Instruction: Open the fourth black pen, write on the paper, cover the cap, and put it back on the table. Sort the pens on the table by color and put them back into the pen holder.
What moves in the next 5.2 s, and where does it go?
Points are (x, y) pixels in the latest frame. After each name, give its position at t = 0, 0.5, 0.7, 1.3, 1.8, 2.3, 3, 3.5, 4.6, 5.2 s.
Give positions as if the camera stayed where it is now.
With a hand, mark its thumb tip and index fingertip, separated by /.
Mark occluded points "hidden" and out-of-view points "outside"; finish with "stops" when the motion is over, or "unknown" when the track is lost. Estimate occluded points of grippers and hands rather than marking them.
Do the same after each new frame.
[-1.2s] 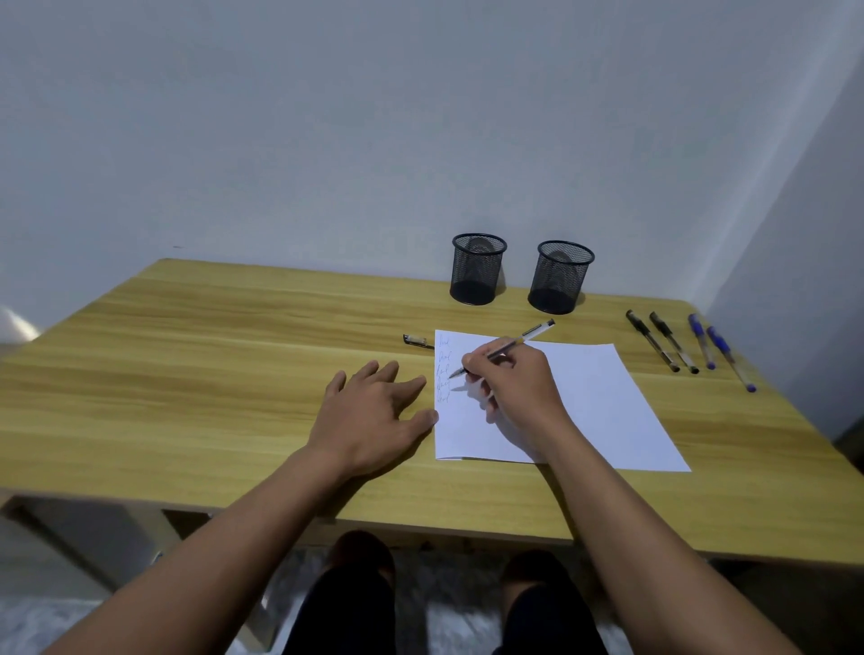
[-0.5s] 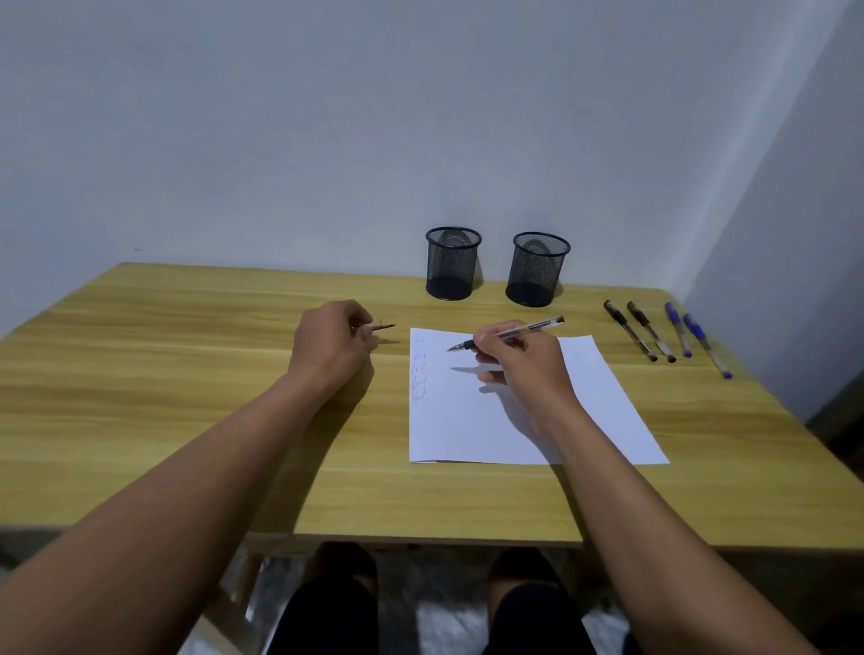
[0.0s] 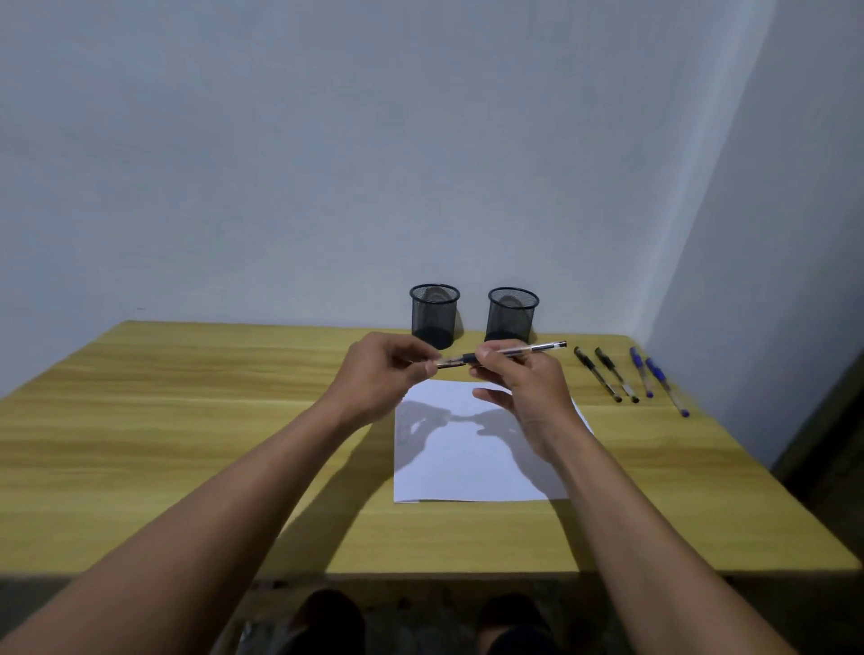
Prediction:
black gel pen: (505, 352) (516, 350) (505, 349) (522, 363) (664, 406) (704, 422) (631, 422) stops
black pen cap: (443, 363) (463, 356) (458, 354) (478, 358) (617, 390) (662, 400) (593, 409) stops
pair of blue pens: (655, 380) (655, 380) (655, 380) (655, 380) (655, 380) (655, 380) (655, 380) (657, 377) (674, 386) (679, 393)
left hand: (434, 368)/(439, 363) (455, 356)/(462, 351) (449, 358)/(457, 353) (467, 357)/(472, 349) (595, 370)/(597, 359) (616, 380)/(610, 364) (575, 375)/(566, 371) (610, 362)/(585, 361) (617, 374)/(621, 367) (626, 376)/(633, 364)
right hand: (479, 351)/(478, 351) (488, 349)/(489, 350) (500, 351)/(497, 350) (515, 364)/(512, 364) (674, 411)/(671, 410) (716, 418)/(708, 422) (641, 413)/(636, 409) (657, 367)/(662, 372) (664, 385)/(671, 377) (667, 386)/(669, 378)

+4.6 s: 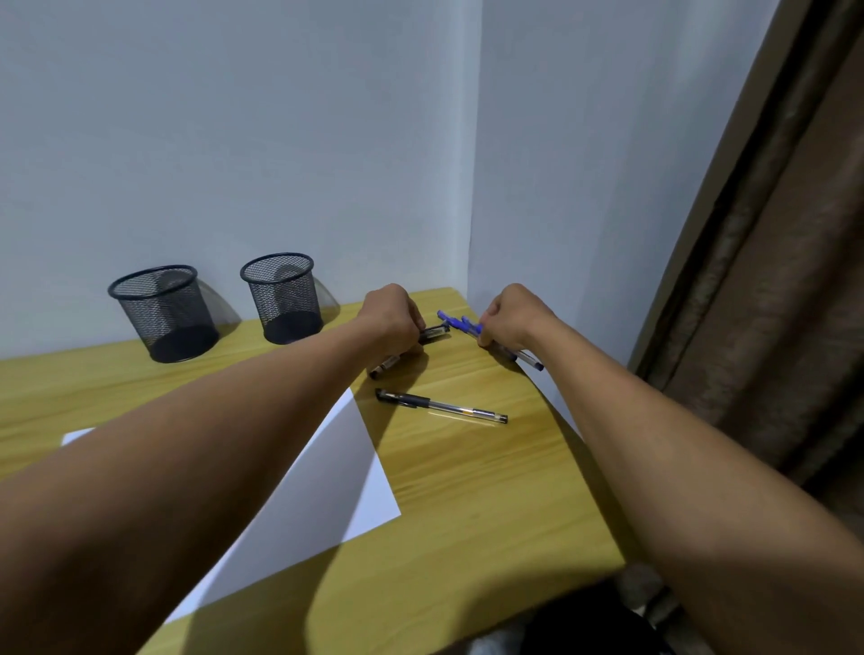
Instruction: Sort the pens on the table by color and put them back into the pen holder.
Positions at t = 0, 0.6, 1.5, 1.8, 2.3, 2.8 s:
black gel pen: (441, 406) (441, 406) (433, 384) (429, 375) (426, 329) (276, 228)
pair of black pens: (409, 348) (410, 344) (407, 383) (422, 361) (414, 334) (253, 229)
pair of blue pens: (491, 340) (495, 348) (492, 362) (503, 360) (498, 340) (356, 230)
left hand: (420, 343)/(425, 332) (421, 346)/(432, 328) (438, 352)/(421, 352) (424, 348)/(411, 341) (434, 324)/(428, 316) (266, 225)/(256, 212)
right hand: (478, 342)/(486, 330) (478, 344)/(482, 332) (479, 363)/(484, 356) (490, 360)/(495, 353) (501, 337)/(494, 335) (356, 244)/(348, 228)

